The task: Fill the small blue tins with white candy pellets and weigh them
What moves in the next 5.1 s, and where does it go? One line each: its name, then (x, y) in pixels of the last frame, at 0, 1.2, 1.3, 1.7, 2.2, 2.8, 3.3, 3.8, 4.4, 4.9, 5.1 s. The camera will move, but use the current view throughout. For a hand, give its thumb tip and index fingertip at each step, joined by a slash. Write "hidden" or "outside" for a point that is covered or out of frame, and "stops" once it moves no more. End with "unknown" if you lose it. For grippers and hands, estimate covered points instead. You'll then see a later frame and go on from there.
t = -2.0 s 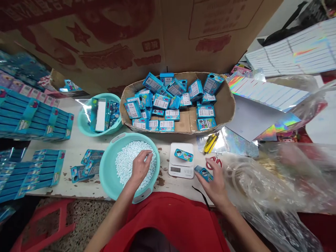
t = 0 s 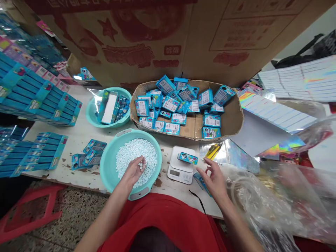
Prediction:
small blue candy box: (187, 158) (187, 158) (187, 158) (187, 158) (190, 158) (72, 172) (93, 164) stops
small blue candy box: (201, 182) (208, 183) (208, 183) (208, 181) (209, 182) (183, 159) (184, 159) (184, 159) (157, 165) (151, 165) (173, 163)
left hand: (144, 157)/(144, 158) (183, 156)/(186, 154) (182, 154)/(188, 153) (180, 148)/(184, 148) (186, 162)/(185, 159) (78, 175)/(72, 185) (98, 167)/(96, 170) (147, 170)/(147, 172) (130, 148)/(134, 155) (128, 148)/(136, 150) (129, 148)/(133, 149)
right hand: (198, 167)/(203, 159) (208, 183)/(210, 180) (208, 183)/(210, 180) (208, 183)/(210, 178) (208, 182)/(210, 178) (180, 162)/(185, 154) (206, 168)/(205, 165) (201, 168)/(202, 165) (157, 170)/(158, 161) (149, 170)/(151, 161) (170, 167)/(173, 160)

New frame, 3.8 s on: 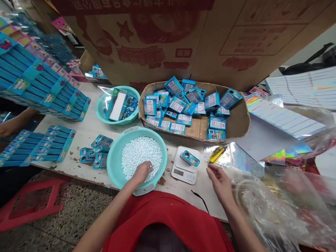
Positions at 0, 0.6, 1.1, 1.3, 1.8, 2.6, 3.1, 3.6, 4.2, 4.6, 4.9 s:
small blue candy box: (190, 158) (164, 161) (157, 162) (179, 161) (191, 162) stops
left hand: (152, 168)/(152, 169) (140, 143)/(143, 150) (139, 142)/(146, 145) (139, 144)/(142, 145) (149, 158)/(150, 158) (145, 161)/(145, 163) (169, 157)/(167, 157) (185, 158)/(191, 157) (156, 146)/(155, 149) (151, 157)/(149, 157) (159, 157)/(158, 159)
right hand: (207, 168)/(207, 165) (164, 166)/(166, 158) (157, 166)/(158, 158) (177, 164)/(179, 158) (199, 165)/(203, 157) (208, 165)/(209, 163) (208, 165)/(208, 163) (212, 166)/(212, 164) (211, 166)/(210, 164) (208, 166)/(209, 164) (206, 165)/(207, 163)

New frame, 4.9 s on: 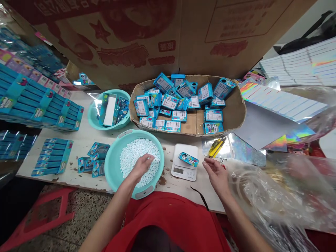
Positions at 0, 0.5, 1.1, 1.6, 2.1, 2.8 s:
left hand: (155, 159)/(155, 161) (186, 158)/(186, 154) (166, 151)/(163, 151) (183, 154)/(187, 152) (158, 151)/(163, 158) (150, 158)/(149, 156)
right hand: (204, 162)/(205, 160) (208, 163)/(209, 161) (200, 158)/(197, 155) (194, 154)/(192, 154) (194, 164)/(193, 159) (188, 163)/(193, 156)

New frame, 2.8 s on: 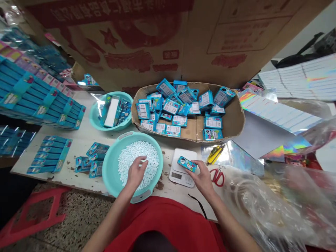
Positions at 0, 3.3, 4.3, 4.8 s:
small blue candy box: (187, 165) (81, 182) stops
left hand: (149, 161)/(148, 159) (90, 184)/(75, 185) (146, 177)/(146, 168) (136, 170)/(136, 162)
right hand: (187, 168)/(191, 162) (154, 191)/(151, 191) (143, 122)/(143, 116) (142, 118)/(145, 110)

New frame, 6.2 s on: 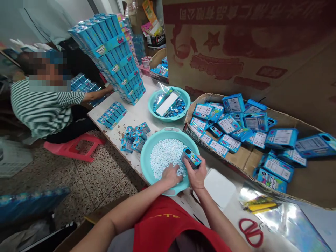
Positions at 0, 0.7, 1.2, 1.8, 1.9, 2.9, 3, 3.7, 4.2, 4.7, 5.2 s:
small blue candy box: (191, 158) (175, 164) (177, 163) (179, 161) (180, 162) (190, 158) (187, 156) (175, 163) (175, 164) (177, 163) (178, 163)
left hand: (181, 176)/(179, 168) (170, 143)/(167, 144) (171, 140)/(170, 145) (173, 138)/(172, 143) (173, 138)/(172, 143) unknown
right hand: (187, 159)/(194, 156) (173, 167)/(175, 160) (174, 166)/(176, 158) (177, 163)/(178, 156) (177, 163)/(179, 156) (187, 159)/(193, 154) (186, 157)/(191, 153) (174, 164)/(176, 159) (173, 164)/(175, 158) (173, 162)/(176, 156) (175, 162)/(179, 157)

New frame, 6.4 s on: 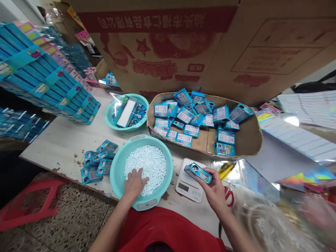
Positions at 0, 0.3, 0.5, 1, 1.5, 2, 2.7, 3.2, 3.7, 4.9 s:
small blue candy box: (198, 174) (197, 173) (197, 173) (197, 173) (197, 173) (197, 173) (197, 173) (197, 173) (198, 173) (90, 135)
small blue candy box: (225, 150) (225, 150) (225, 150) (221, 149) (222, 137) (236, 154) (247, 195) (242, 195) (240, 196) (190, 183)
left hand: (147, 179)/(142, 170) (156, 183)/(148, 175) (159, 181)/(152, 175) (162, 178)/(158, 181) (149, 166)/(150, 169) (150, 168)/(150, 168) (195, 170)/(198, 170) (185, 160)/(182, 162) (197, 166)/(195, 164) (87, 138)/(89, 139)
right hand: (197, 178)/(203, 171) (196, 176)/(205, 167) (188, 178)/(187, 175) (221, 154)/(217, 144) (223, 140)/(227, 135) (240, 147)/(234, 142) (269, 188)/(238, 170) (267, 191)/(238, 172) (259, 191)/(238, 175) (191, 178)/(190, 170)

